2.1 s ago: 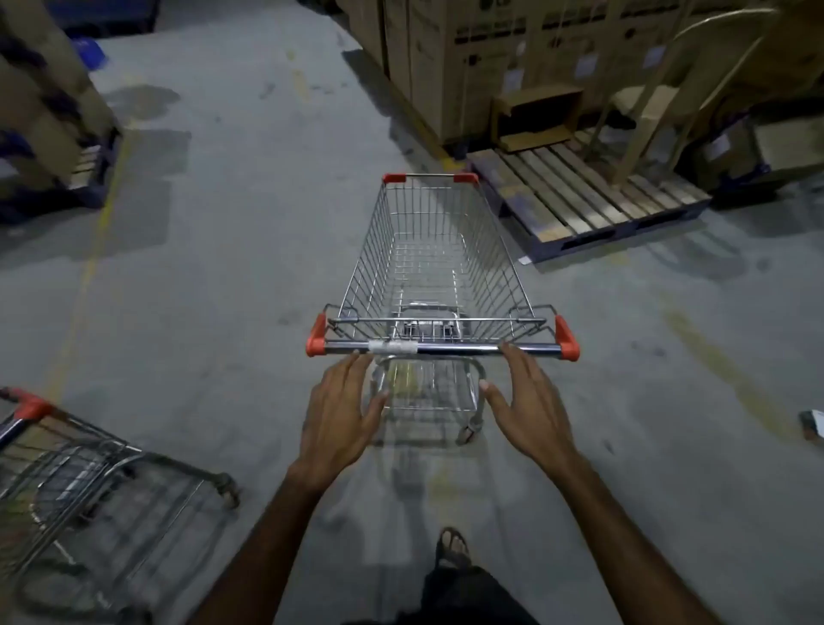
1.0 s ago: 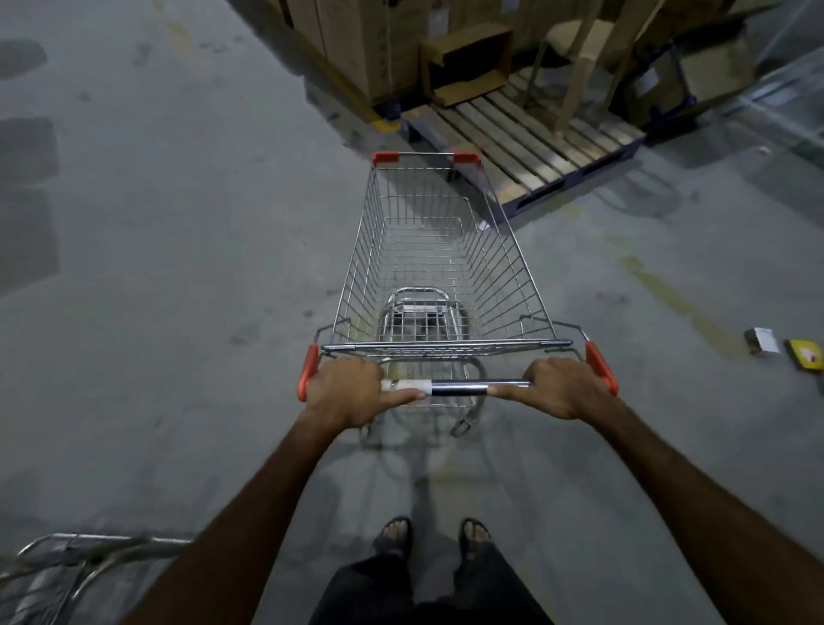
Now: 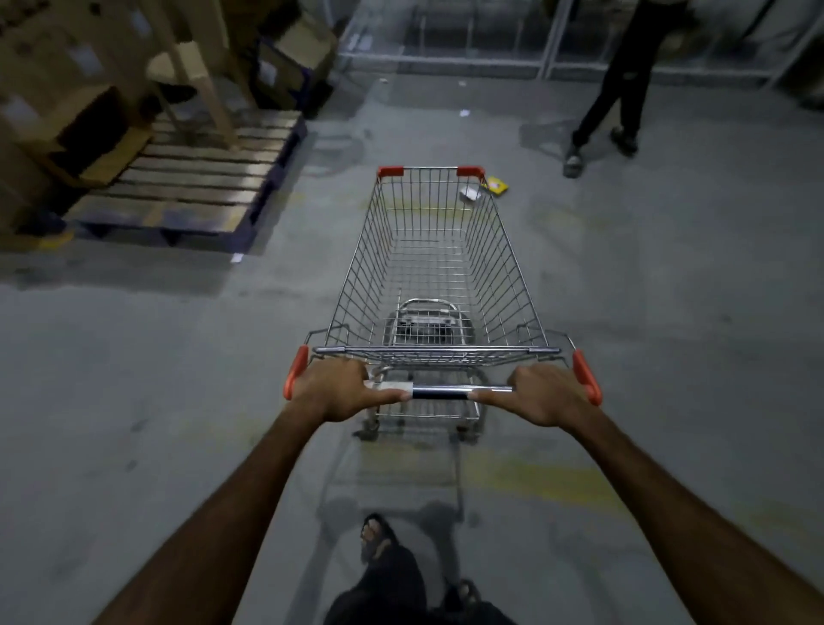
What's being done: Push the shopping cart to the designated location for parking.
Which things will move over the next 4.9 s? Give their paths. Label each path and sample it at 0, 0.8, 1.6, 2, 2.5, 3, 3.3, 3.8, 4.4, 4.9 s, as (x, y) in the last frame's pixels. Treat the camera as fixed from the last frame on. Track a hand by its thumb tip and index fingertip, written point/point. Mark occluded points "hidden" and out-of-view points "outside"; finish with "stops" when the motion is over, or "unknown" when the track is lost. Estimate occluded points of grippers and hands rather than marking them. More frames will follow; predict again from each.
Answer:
wire shopping cart with two red front corners: (433, 286) outside outside outside outside hidden hidden hidden hidden hidden
left hand: (408, 388)/(355, 402) (672, 493)/(593, 454) outside/(819, 514) outside outside outside outside unknown
right hand: (473, 395)/(528, 404) (753, 564)/outside outside outside outside outside outside unknown

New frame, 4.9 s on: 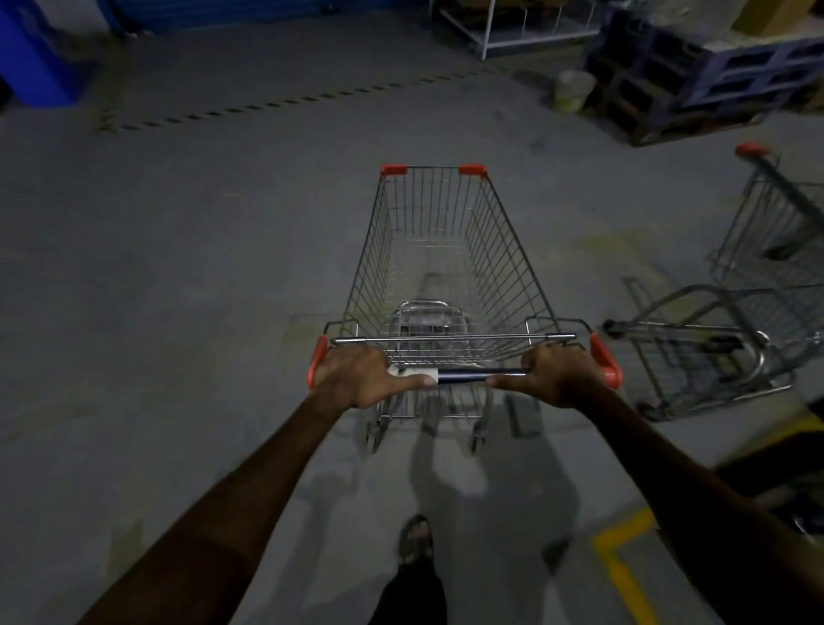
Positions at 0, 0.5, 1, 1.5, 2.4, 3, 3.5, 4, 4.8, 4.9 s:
wire shopping cart with two red front corners: (440, 281) (450, 165) (464, 93) (469, 43) outside outside outside outside outside outside
left hand: (437, 375)/(387, 373) (445, 228)/(400, 251) (454, 138)/(421, 166) (465, 82)/(434, 106) (478, 13)/(453, 35) outside/(453, 7) outside outside outside outside
right hand: (486, 383)/(534, 385) (488, 244)/(525, 258) (486, 153)/(517, 165) (490, 91)/(514, 108) (497, 25)/(516, 38) outside/(509, 9) outside outside outside outside

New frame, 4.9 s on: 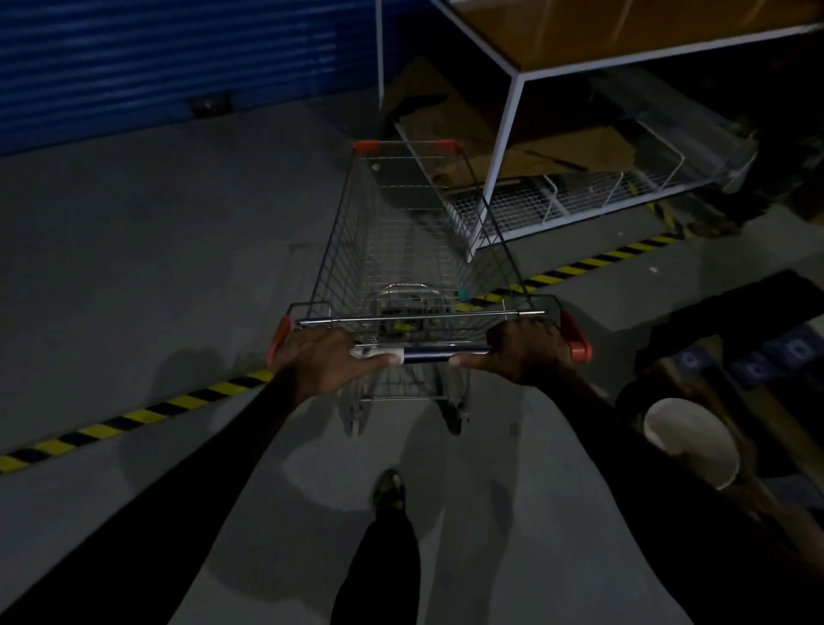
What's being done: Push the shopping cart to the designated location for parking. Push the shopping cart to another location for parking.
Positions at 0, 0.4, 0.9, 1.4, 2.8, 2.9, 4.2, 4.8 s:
wire shopping cart with two red front corners: (415, 258) (414, 162) (427, 99) (436, 66) (419, 83) (419, 83) hidden hidden
left hand: (400, 356)/(357, 367) (407, 236)/(369, 263) (419, 157)/(388, 181) (420, 122)/(388, 153) (424, 188)/(422, 187) (431, 205)/(431, 198) outside outside
right hand: (454, 361)/(510, 363) (451, 248)/(492, 260) (452, 173)/(489, 187) (454, 129)/(486, 146) (476, 188)/(496, 189) (486, 206)/(507, 209) outside outside

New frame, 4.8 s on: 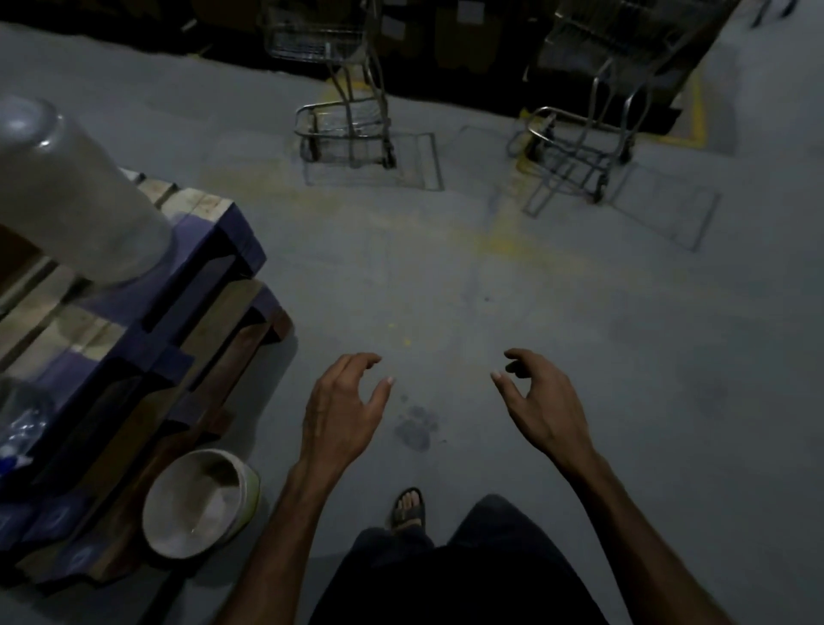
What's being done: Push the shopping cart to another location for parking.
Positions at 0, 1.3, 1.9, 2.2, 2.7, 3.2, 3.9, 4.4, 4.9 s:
wire shopping cart with one red front corner: (332, 58) (332, 58) (332, 58) (332, 58) (332, 58) (332, 58) (332, 58) (332, 58) (316, 45)
left hand: (387, 378)/(376, 361) (417, 112)/(410, 106) (438, 35)/(434, 32) (456, 13)/(452, 10) outside outside outside outside outside
right hand: (495, 370)/(508, 351) (483, 111)/(490, 109) (493, 39)/(501, 40) (507, 20)/(514, 23) outside outside outside outside outside

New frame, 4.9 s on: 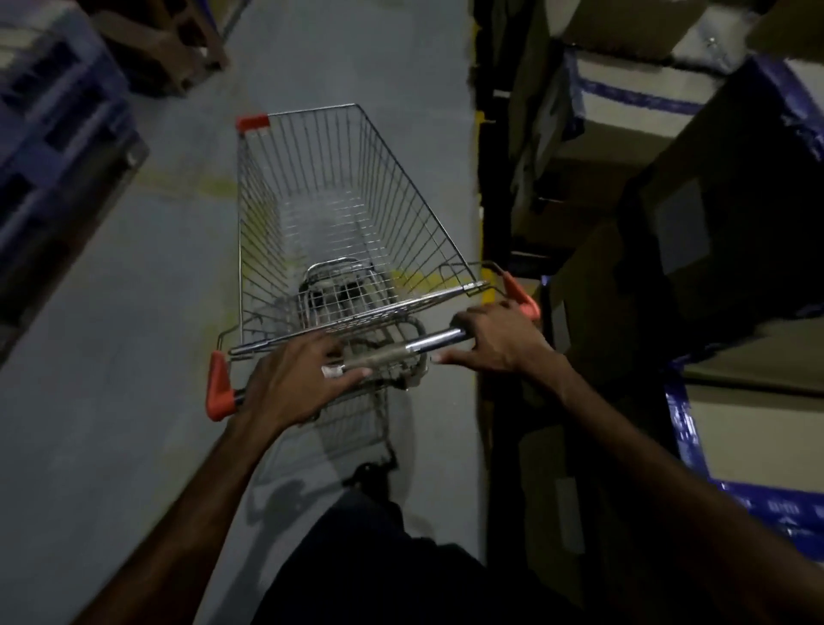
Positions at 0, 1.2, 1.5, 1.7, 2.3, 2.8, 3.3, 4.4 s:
wire shopping cart with one red front corner: (341, 251) (155, 323) (64, 415) outside outside outside outside outside
left hand: (370, 368)/(337, 367) (293, 379)/(272, 457) (219, 454)/(209, 537) (148, 522)/(150, 620) outside outside outside outside
right hand: (429, 348)/(458, 338) (327, 335)/(352, 292) (248, 391)/(271, 334) (171, 442)/(195, 374) outside outside outside outside

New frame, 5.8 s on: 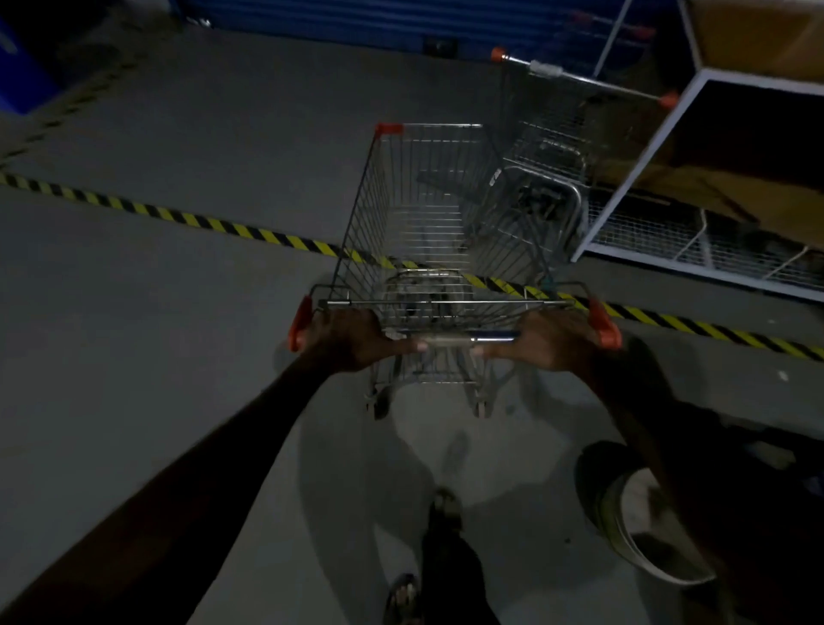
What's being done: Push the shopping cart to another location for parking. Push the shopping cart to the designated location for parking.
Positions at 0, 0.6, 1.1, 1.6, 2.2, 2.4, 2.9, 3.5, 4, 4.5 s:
wire shopping cart with one red front corner: (435, 245) (418, 155) (418, 106) (427, 89) (429, 84) (431, 91) (438, 108) (438, 108) hidden hidden
left hand: (424, 343)/(361, 355) (408, 162)/(359, 188) (393, 92)/(352, 107) (389, 60)/(354, 70) (388, 55)/(356, 70) (387, 54)/(366, 67) (364, 66)/(350, 59) (285, 101)/(254, 105) (233, 244)/(193, 277) (216, 443)/(189, 514)
right hand: (476, 353)/(524, 355) (442, 170)/(484, 188) (422, 94)/(455, 122) (416, 65)/(444, 97) (417, 53)/(450, 67) (422, 46)/(445, 78) (421, 48)/(425, 55) (333, 85)/(329, 73) (234, 183)/(210, 173) (159, 346)/(114, 351)

